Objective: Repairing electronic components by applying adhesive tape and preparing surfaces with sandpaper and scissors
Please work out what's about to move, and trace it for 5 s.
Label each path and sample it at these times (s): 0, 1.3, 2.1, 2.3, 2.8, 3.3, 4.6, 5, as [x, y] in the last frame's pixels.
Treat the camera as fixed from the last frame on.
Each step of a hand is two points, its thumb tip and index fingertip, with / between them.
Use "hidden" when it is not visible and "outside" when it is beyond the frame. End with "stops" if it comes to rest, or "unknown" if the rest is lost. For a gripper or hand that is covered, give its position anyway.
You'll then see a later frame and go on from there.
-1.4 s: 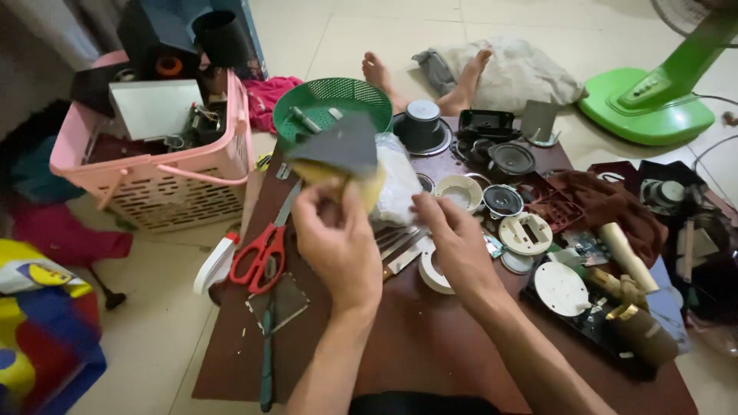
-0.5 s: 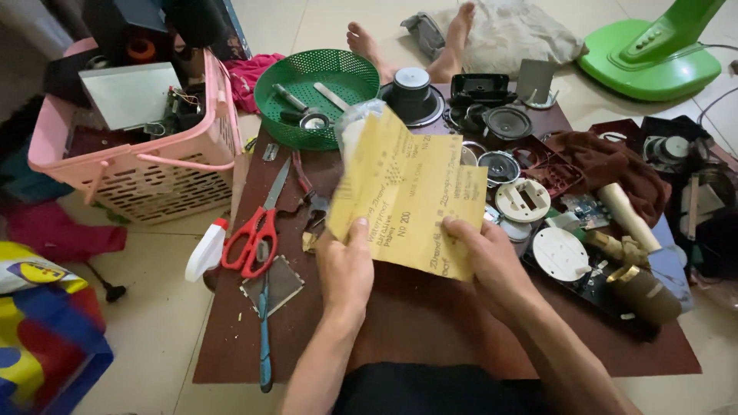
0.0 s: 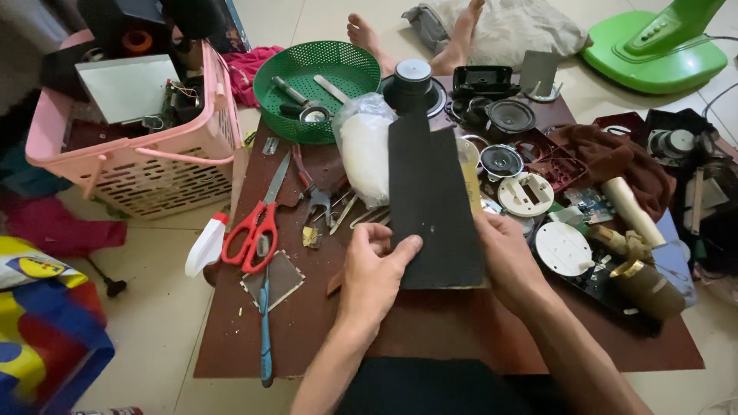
black sandpaper sheet with yellow backing: [434, 205] [401, 195] [405, 202] [403, 200] [427, 168] [449, 240] [421, 255] [438, 241]
left hand: [423, 242]/[392, 234] [394, 201]/[397, 205] [439, 228]/[417, 216] [426, 224]/[411, 215] [411, 195]/[403, 194] [425, 221]/[424, 206] [432, 218]/[428, 191] [433, 196]/[423, 209]
right hand: [470, 210]/[451, 220] [460, 215]/[456, 206] [440, 227]/[434, 240] [435, 219]/[433, 239] [487, 207]/[469, 214] [468, 201]/[486, 195] [454, 223]/[448, 202] [456, 201]/[467, 199]

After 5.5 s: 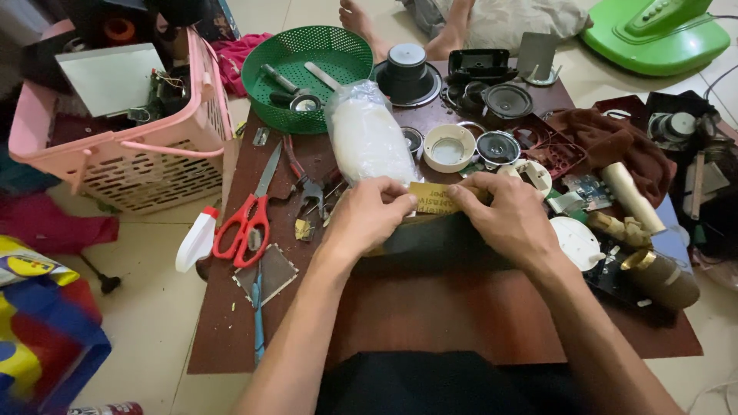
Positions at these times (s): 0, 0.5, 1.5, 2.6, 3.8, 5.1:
black sandpaper sheet with yellow backing: [436, 234] [432, 242] [427, 246] [443, 244] [454, 223] [469, 173]
red-handled scissors: [250, 213] [250, 213] [264, 196] [364, 232] [414, 219] [431, 199]
clear plastic bag of white material: [368, 133] [334, 138] [345, 128] stops
left hand: [411, 202]/[406, 200] [277, 168]/[278, 176] [254, 217]/[242, 207] [375, 204]/[387, 218] [433, 238]/[420, 216] [469, 194]/[450, 191]
right hand: [456, 192]/[455, 195] [451, 198]/[450, 205] [446, 201]/[447, 210] [452, 199]/[457, 205] [470, 190]/[467, 195] [482, 206]/[473, 201]

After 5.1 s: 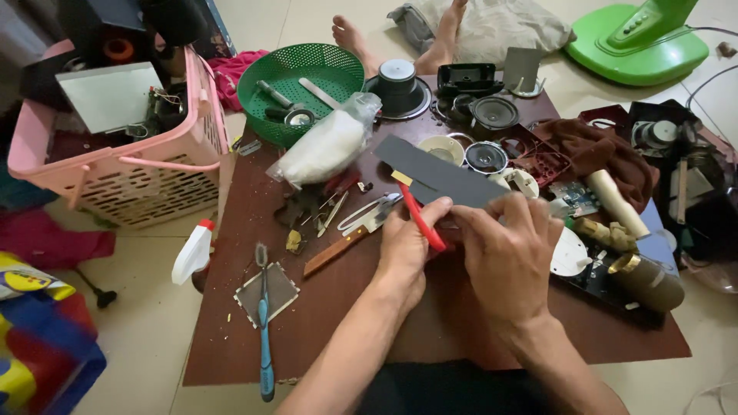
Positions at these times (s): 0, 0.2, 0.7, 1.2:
black sandpaper sheet with yellow backing: [452, 184] [450, 179] [460, 179] [476, 190]
red-handled scissors: [415, 211] [419, 210] [430, 207] [417, 246]
left hand: [452, 205]/[435, 202] [444, 205]/[427, 193] [468, 207]/[428, 194] [443, 240]/[430, 250]
right hand: [465, 216]/[456, 212] [461, 226]/[475, 229] [491, 212]/[484, 228] [487, 205]/[495, 221]

